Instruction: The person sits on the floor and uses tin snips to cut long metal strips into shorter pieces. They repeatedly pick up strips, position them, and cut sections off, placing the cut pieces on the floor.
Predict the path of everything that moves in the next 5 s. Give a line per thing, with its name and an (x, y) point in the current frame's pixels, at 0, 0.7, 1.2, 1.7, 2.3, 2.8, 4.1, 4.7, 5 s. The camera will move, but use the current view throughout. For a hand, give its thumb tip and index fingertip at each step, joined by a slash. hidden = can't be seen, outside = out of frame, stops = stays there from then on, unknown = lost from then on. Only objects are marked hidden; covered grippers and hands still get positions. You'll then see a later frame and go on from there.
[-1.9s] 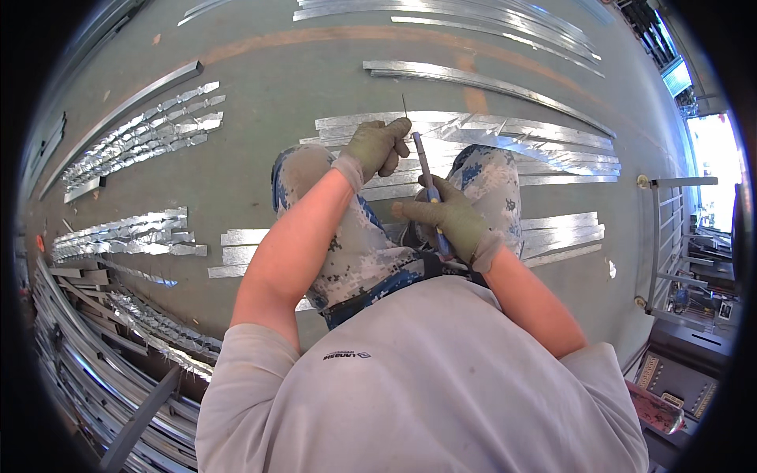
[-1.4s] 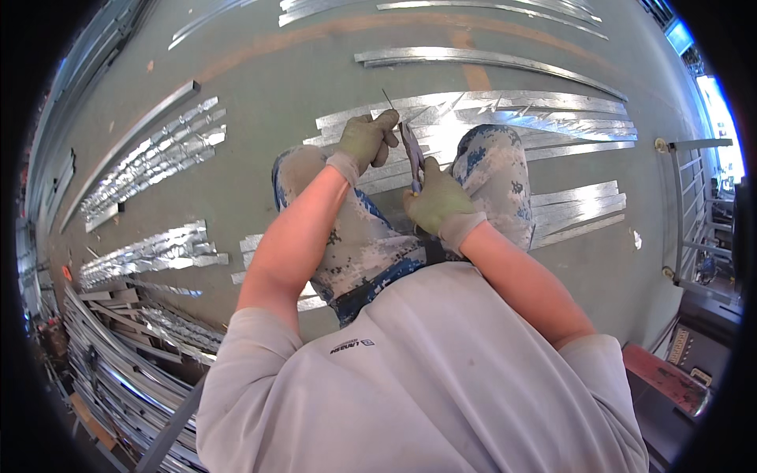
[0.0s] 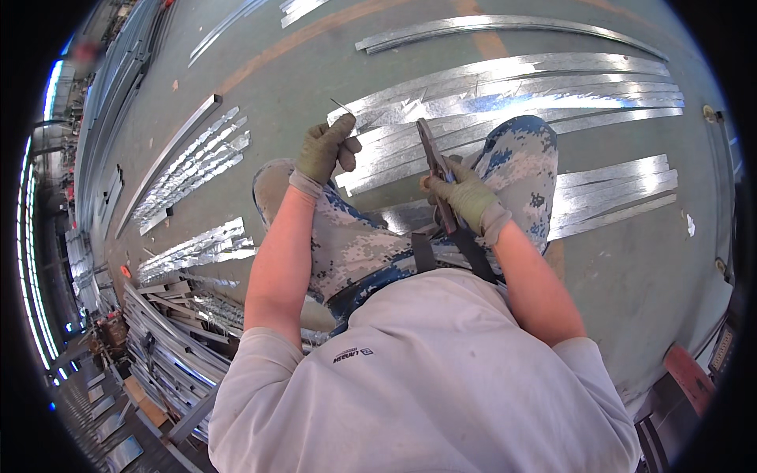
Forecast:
pliers with red and blue handles: (436, 168) (437, 171) (437, 170) (436, 174) (428, 175) (437, 174) (429, 162) (438, 143) (431, 136)
long notched shiny metal strip: (497, 103) (495, 108) (496, 106) (487, 105) (479, 105) (483, 98) (471, 97) (476, 99) (482, 101)
left hand: (349, 117)/(354, 141) (366, 139)/(378, 134) (396, 109)/(411, 109) (391, 107)/(404, 102) (377, 116)/(395, 110) (377, 101)/(394, 96) (385, 101)/(397, 98) (396, 98)/(409, 97) (394, 95)/(405, 95)
right hand: (423, 180)/(427, 176) (424, 183)/(427, 180) (427, 185)/(430, 179) (425, 198)/(424, 188) (429, 190)/(404, 182) (428, 191)/(425, 183) (413, 188)/(415, 167) (423, 181)/(457, 151) (420, 185)/(454, 142)

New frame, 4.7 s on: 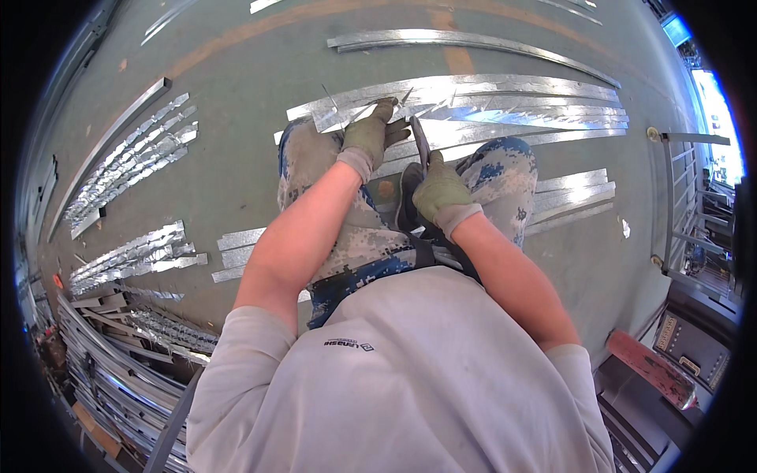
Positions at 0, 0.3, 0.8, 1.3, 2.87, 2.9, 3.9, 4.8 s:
pliers with red and blue handles: (423, 151) (417, 144) (404, 138) (441, 166) (396, 174) stops
long notched shiny metal strip: (467, 115) (470, 117) (461, 104) (448, 102) (392, 112) (393, 112) (392, 114) (401, 112)
left hand: (388, 102)/(396, 103) (383, 99)/(390, 100) (362, 91)/(370, 87) (337, 94)/(352, 87) (349, 132)/(362, 98) (349, 133)/(363, 98) (344, 98)/(360, 104) (338, 105)/(357, 102)
right hand: (408, 189)/(439, 161) (402, 192)/(436, 152) (410, 169)/(411, 151) (429, 179)/(426, 166) (394, 196)/(387, 181) (389, 200)/(383, 184) (381, 183)/(378, 185) (384, 184)/(365, 183)

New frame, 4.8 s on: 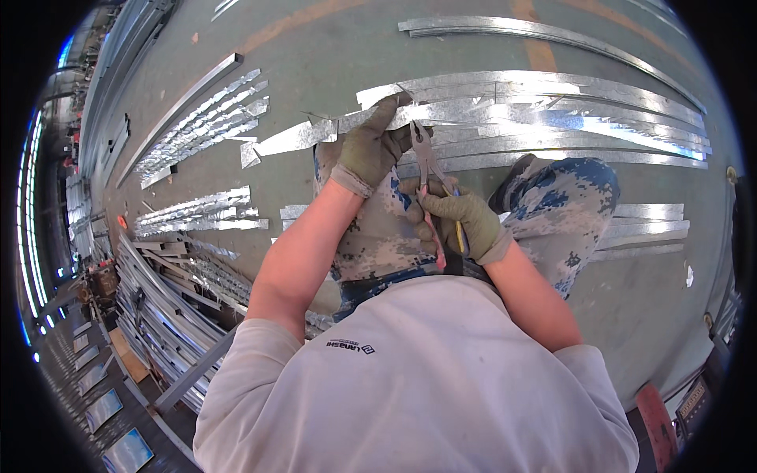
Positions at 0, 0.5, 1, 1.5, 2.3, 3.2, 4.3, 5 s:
pliers with red and blue handles: (433, 183) (446, 181) (447, 178) (453, 162) (457, 145) (480, 178) (476, 176) (468, 176)
long notched shiny metal strip: (455, 114) (464, 111) (462, 112) (466, 111) (473, 112) (466, 114) (474, 115) (465, 117)
left hand: (386, 102)/(409, 99) (394, 99)/(414, 97) (396, 98)/(417, 96) (407, 99)/(424, 99) (420, 94)/(433, 91) (369, 101)/(389, 95) (357, 110)/(376, 103) (358, 112)/(376, 108)
right hand: (422, 194)/(406, 188) (434, 199)/(430, 191) (429, 197)/(430, 183) (437, 188)/(456, 177) (458, 187)/(473, 168) (466, 202)/(468, 178) (464, 188)/(459, 175) (458, 192)/(455, 183)

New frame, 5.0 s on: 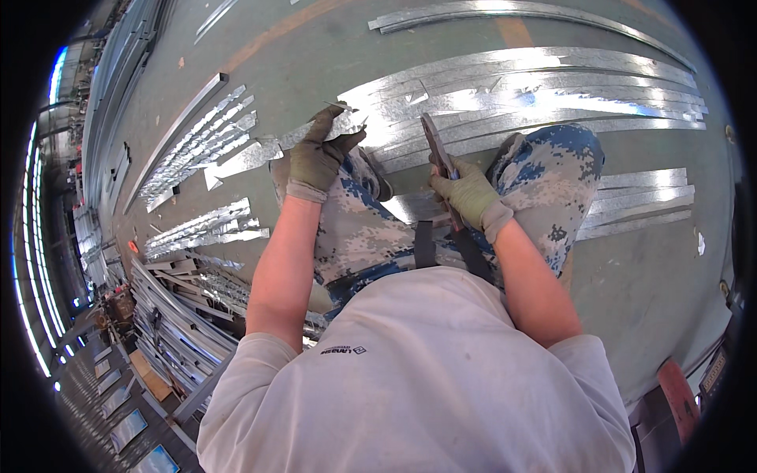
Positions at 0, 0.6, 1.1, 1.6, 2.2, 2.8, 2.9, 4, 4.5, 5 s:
pliers with red and blue handles: (441, 162) (445, 167) (439, 164) (434, 167) (419, 170) (430, 169) (430, 169) (434, 155) (435, 142) (428, 134)
long notched shiny metal strip: (428, 104) (428, 103) (425, 99) (425, 101) (418, 105) (418, 105) (418, 107) (419, 104) (420, 101) (414, 99)
left hand: (321, 116)/(340, 109) (315, 119)/(335, 110) (306, 117)/(330, 103) (378, 111)/(403, 116) (385, 105)/(405, 110) (391, 103)/(402, 104) (392, 104)/(403, 105) (400, 104)/(414, 109) (403, 100)/(414, 105) (400, 97)/(409, 104)
right hand: (432, 180)/(430, 171) (434, 183)/(429, 170) (431, 178)/(417, 167) (426, 180)/(415, 171) (410, 180)/(398, 174) (416, 183)/(418, 179) (416, 188)/(419, 182) (428, 179)/(438, 155) (424, 180)/(451, 148) (427, 178)/(456, 137)

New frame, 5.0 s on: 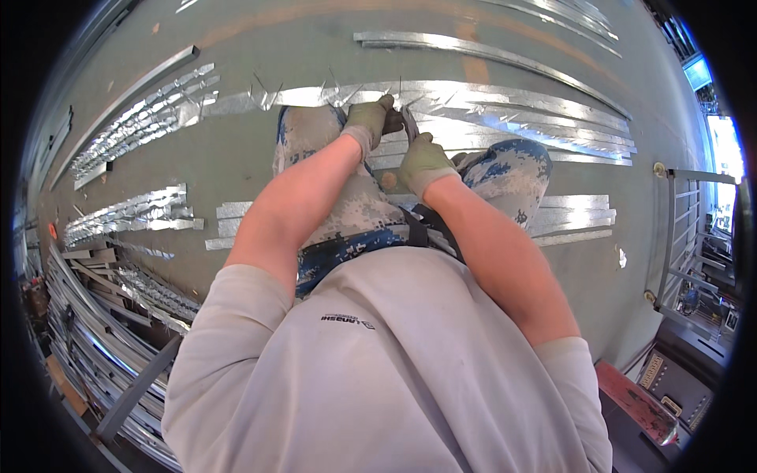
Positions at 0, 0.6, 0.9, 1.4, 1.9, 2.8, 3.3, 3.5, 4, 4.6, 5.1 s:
pliers with red and blue handles: (412, 130) (434, 161) (465, 132) (457, 100) (433, 81) (422, 135) (384, 146) stops
long notched shiny metal strip: (405, 99) (391, 90) (347, 87) (300, 81) (300, 80) (337, 84) (346, 87) (347, 85) (349, 87) stops
left hand: (392, 95)/(393, 105) (367, 85)/(374, 88) (347, 80)/(356, 85) (330, 78)/(341, 79) (347, 69)/(345, 55) (314, 61)/(346, 64) (321, 61)/(351, 67) (318, 62)/(348, 67) stops
right hand: (405, 167)/(434, 138) (427, 178)/(422, 163) (459, 138)/(455, 115) (456, 101)/(448, 78) (431, 85)/(418, 64) (408, 158)/(399, 146) (375, 175)/(380, 173) (372, 173)/(375, 172) (370, 170)/(373, 172) (365, 170)/(369, 171) (365, 174)/(369, 171)

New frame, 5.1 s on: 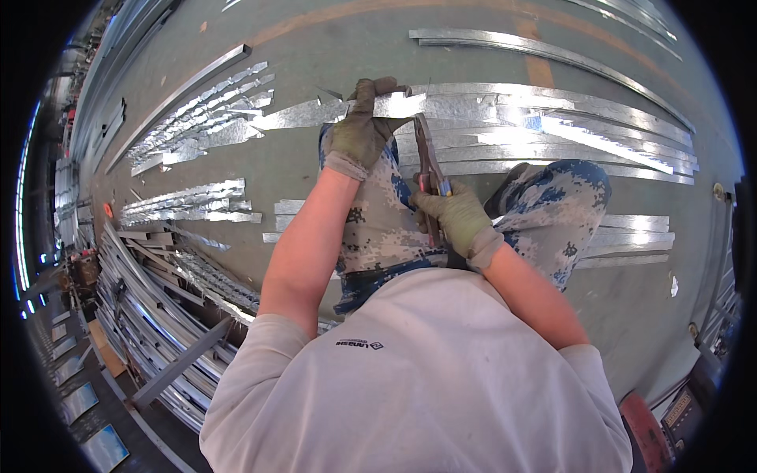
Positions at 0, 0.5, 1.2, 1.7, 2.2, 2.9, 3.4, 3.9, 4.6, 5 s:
pliers with red and blue handles: (431, 170) (428, 169) (439, 173) (433, 174) (444, 174) (447, 168) (445, 165) (456, 144) (482, 166) (530, 141)
long notched shiny metal strip: (400, 105) (405, 107) (405, 106) (410, 102) (417, 104) (417, 104) (412, 103) (418, 98) (407, 98) (386, 102)
left hand: (361, 83)/(390, 85) (381, 84)/(406, 85) (399, 97)/(418, 94) (394, 92)/(413, 88) (399, 93)/(418, 89) (405, 92)/(422, 89) (408, 91)/(422, 88) (423, 92)/(433, 90) (402, 86)/(417, 86) (372, 92)/(388, 84)
right hand: (413, 197)/(418, 192) (416, 199)/(420, 189) (428, 201)/(426, 196) (421, 197)/(407, 182) (431, 199)/(428, 186) (427, 194)/(431, 187) (425, 196)/(430, 170) (444, 190)/(473, 164) (474, 193)/(482, 167) (523, 147)/(521, 123)

